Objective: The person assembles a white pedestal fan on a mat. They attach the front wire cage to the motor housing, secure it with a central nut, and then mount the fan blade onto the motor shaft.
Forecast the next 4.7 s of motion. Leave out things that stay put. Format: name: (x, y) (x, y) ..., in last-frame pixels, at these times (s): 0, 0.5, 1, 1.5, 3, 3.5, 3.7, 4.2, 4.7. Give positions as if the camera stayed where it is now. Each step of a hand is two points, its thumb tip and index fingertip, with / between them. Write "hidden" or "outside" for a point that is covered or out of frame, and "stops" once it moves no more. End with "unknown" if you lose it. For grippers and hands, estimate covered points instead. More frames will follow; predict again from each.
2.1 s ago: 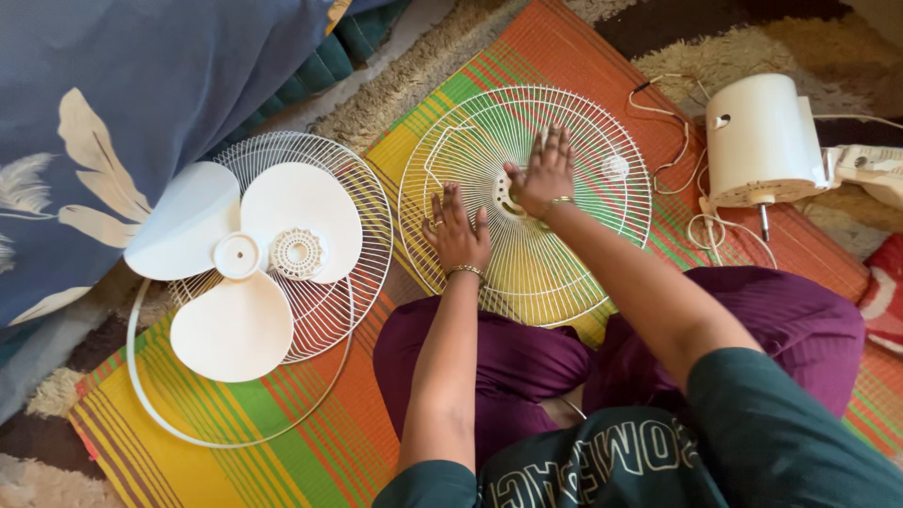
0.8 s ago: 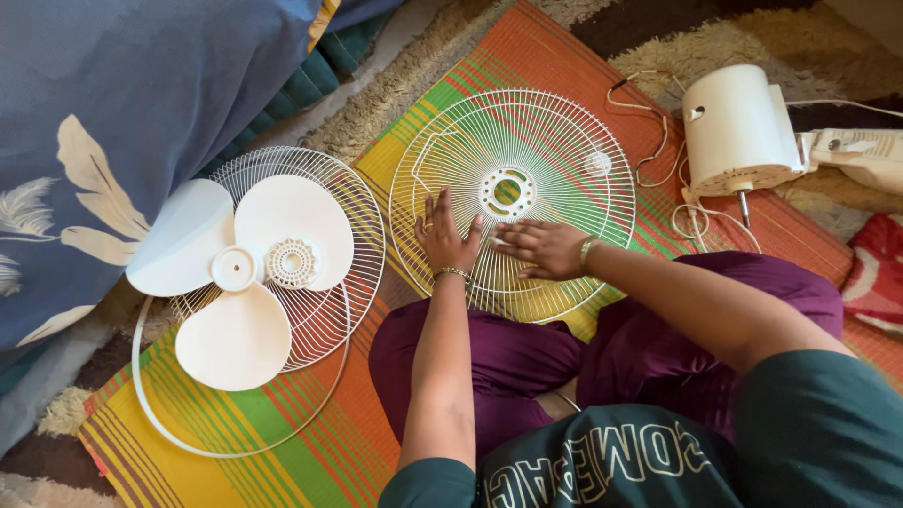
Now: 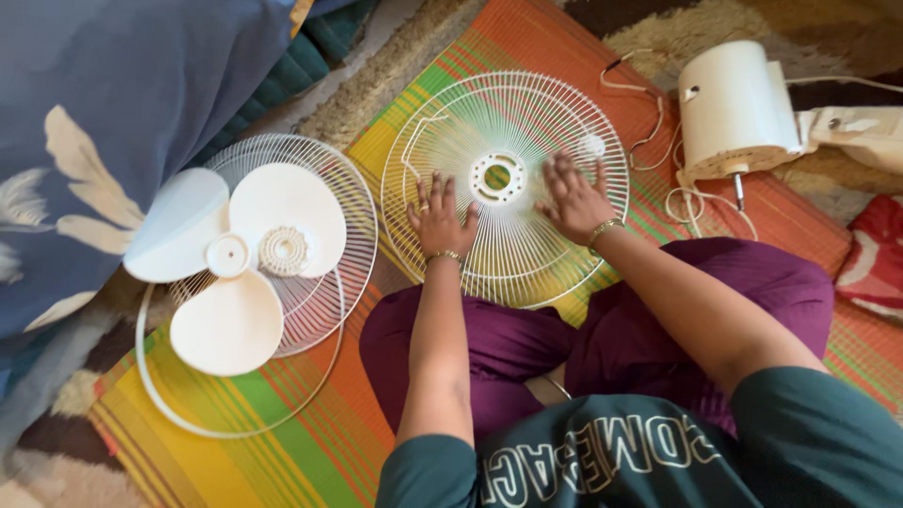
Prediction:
small white wipe: hidden (535, 169) (531, 172) hidden hidden (535, 231) (534, 228) (517, 215) (507, 213)
left hand: (472, 204)/(449, 179) (494, 217)/(463, 187) (503, 219)/(480, 188) (495, 213)/(483, 188) (496, 212)/(480, 186) (550, 236)/(533, 202) (550, 236)/(532, 211) (521, 232)/(497, 219) (498, 216)/(492, 208)
right hand: (538, 201)/(548, 162) (529, 181)/(545, 146) (537, 180)/(537, 151) (511, 251)/(510, 215) (501, 241)/(490, 194) (530, 193)/(535, 149) (524, 191)/(536, 150) (522, 189)/(523, 176) (517, 220)/(520, 203)

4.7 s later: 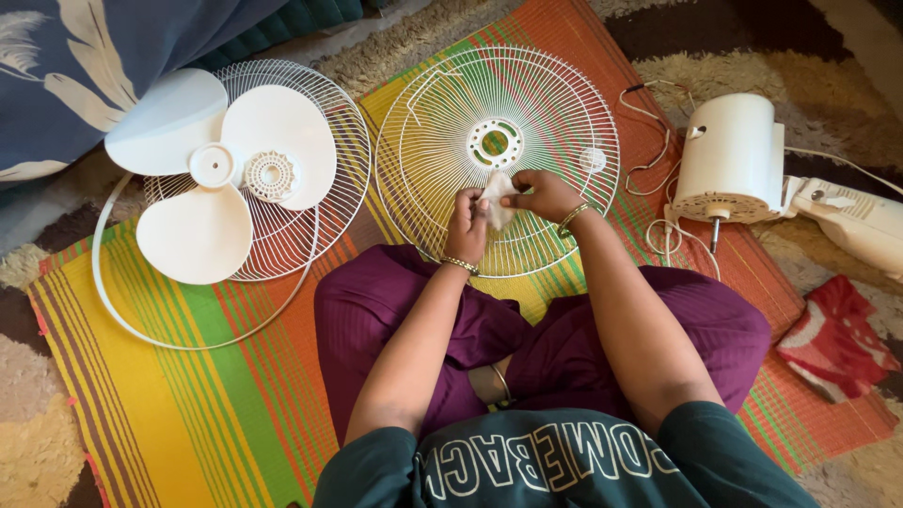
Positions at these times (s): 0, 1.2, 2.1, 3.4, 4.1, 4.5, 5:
small white wipe: (497, 198) (495, 197) (486, 193) (501, 215) (487, 196) (456, 183) (475, 193)
left hand: (487, 198)/(483, 190) (493, 202)/(485, 192) (484, 207)/(478, 196) (535, 249)/(492, 206) (519, 221)/(474, 177) (460, 197)/(451, 184) (471, 197)/(468, 194)
right hand: (504, 206)/(511, 192) (502, 212)/(507, 206) (506, 189)/(505, 184) (511, 182)/(514, 157) (506, 185)/(509, 159) stops

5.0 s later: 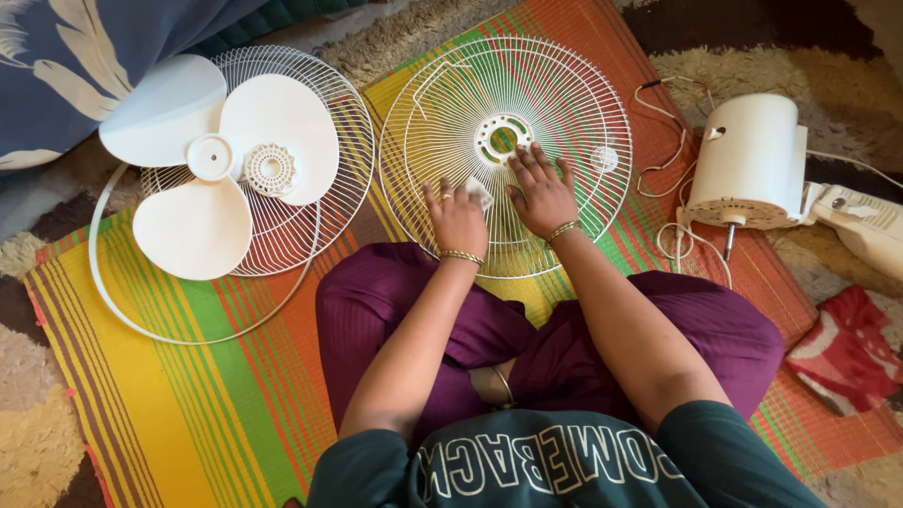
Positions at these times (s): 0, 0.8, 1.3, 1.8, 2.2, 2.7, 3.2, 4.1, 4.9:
white wire fan cage with handle: (504, 147) (504, 147) (504, 147) (504, 147) (504, 147) (504, 147) (511, 159) (510, 182) (503, 176)
small white wipe: (478, 193) (480, 175) (534, 168) (585, 161) (570, 157) (573, 163) (576, 169) hidden hidden
left hand: (475, 198)/(472, 194) (479, 190)/(465, 158) (519, 217)/(490, 170) (524, 218)/(493, 172) (522, 218)/(494, 172) (523, 217)/(493, 173) (504, 234)/(492, 174) (521, 217)/(514, 190) (523, 198)/(513, 170)
right hand: (509, 188)/(512, 158) (510, 190)/(513, 162) (497, 194)/(495, 167) (600, 164)/(602, 153) (520, 179)/(535, 146) (562, 153)/(575, 122) (559, 176)/(585, 156) (548, 201)/(562, 197) (565, 160)/(585, 134)

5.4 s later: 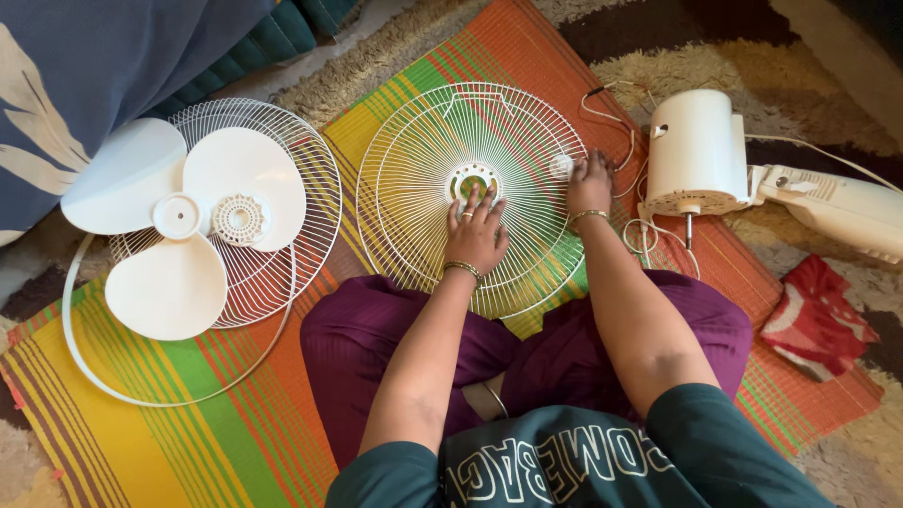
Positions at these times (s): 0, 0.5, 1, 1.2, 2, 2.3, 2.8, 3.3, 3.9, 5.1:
left hand: (499, 226)/(501, 200) (499, 228)/(497, 203) (496, 222)/(487, 193) (487, 208)/(455, 180) (488, 205)/(466, 206) (501, 207)/(469, 209) (492, 206)/(465, 195) (482, 203)/(464, 203) (493, 223)/(474, 194) (508, 255)/(484, 234)
right hand: (582, 161)/(595, 148) (501, 188)/(502, 156) (538, 160)/(554, 135) (537, 160)/(552, 138) (554, 174)/(550, 155) (553, 174)/(554, 163) (555, 177)/(559, 167) (545, 222)/(556, 216) (547, 226)/(555, 214) (609, 204)/(607, 208)

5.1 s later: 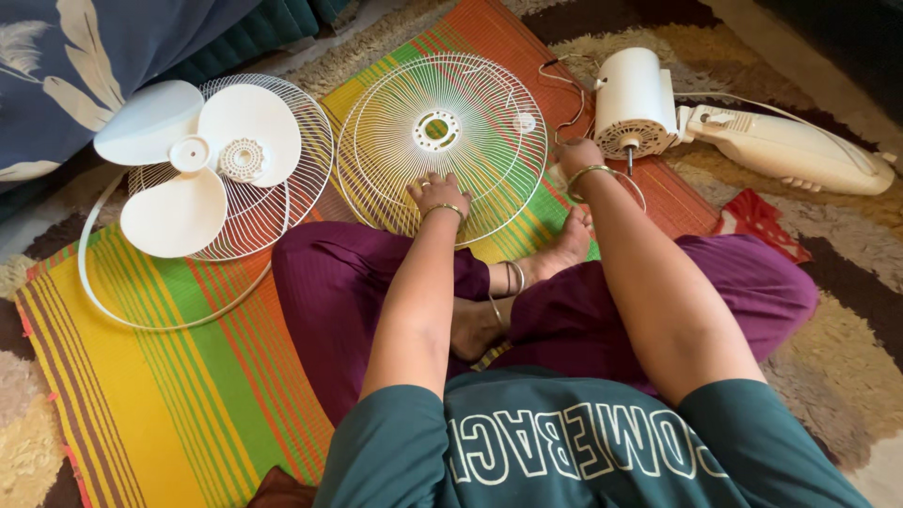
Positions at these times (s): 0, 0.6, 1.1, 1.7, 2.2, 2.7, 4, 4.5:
small white wipe: hidden (509, 147) (509, 133) (509, 116) (515, 118) (520, 120) (550, 204) (550, 204)
white fan motor housing with stand: (639, 104) (639, 104) (639, 104) (639, 104) (639, 104) (639, 104) (635, 125) (634, 105)
left hand: (468, 191)/(448, 176) (462, 164)/(444, 145) (465, 162)/(450, 129) (463, 152)/(449, 128) (463, 158)/(449, 132) (459, 151)/(448, 127) (463, 161)/(449, 142) (461, 161)/(449, 142)
right hand: (558, 150)/(557, 156) (518, 126)/(528, 121) (439, 150)/(436, 124) (506, 118)/(525, 104) (445, 143)/(447, 120) (523, 115)/(532, 106) (620, 164)/(624, 180) (620, 133)/(637, 138)

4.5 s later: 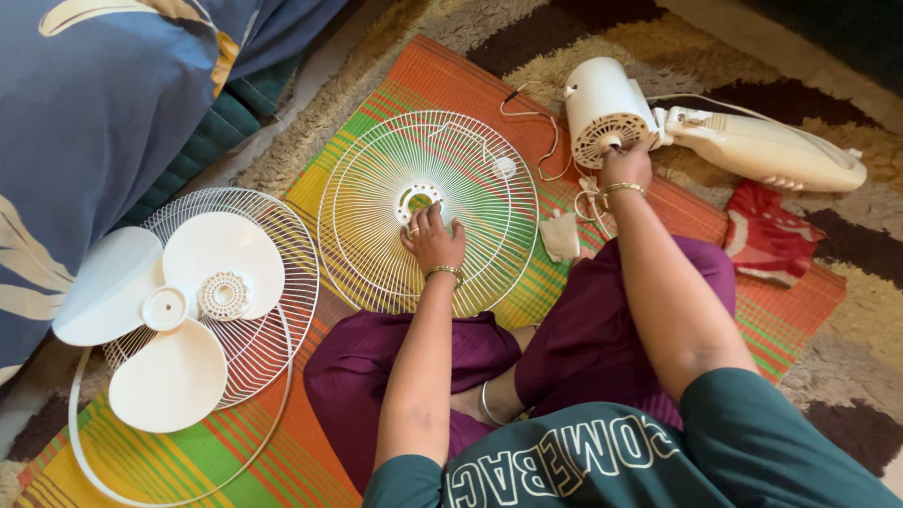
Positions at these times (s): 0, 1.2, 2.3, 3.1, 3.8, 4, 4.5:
white wire fan cage with handle: (423, 207) (423, 207) (416, 213) (279, 252) (218, 289) (232, 253) (252, 227)
white fan motor housing with stand: (614, 113) (619, 99) (634, 100) (503, 186) (458, 239) (460, 241) (459, 249)
left hand: (454, 221)/(436, 204) (453, 220)/(437, 205) (433, 203)/(421, 215) (313, 258)/(345, 239) (255, 296)/(287, 257) (221, 296)/(243, 254) (262, 272)/(272, 239)
right hand: (608, 147)/(626, 147) (635, 79)/(660, 63) (706, 63)/(688, 45) (528, 137)/(524, 127) (442, 213)/(441, 204) (446, 215)/(445, 204) (450, 220)/(449, 208)

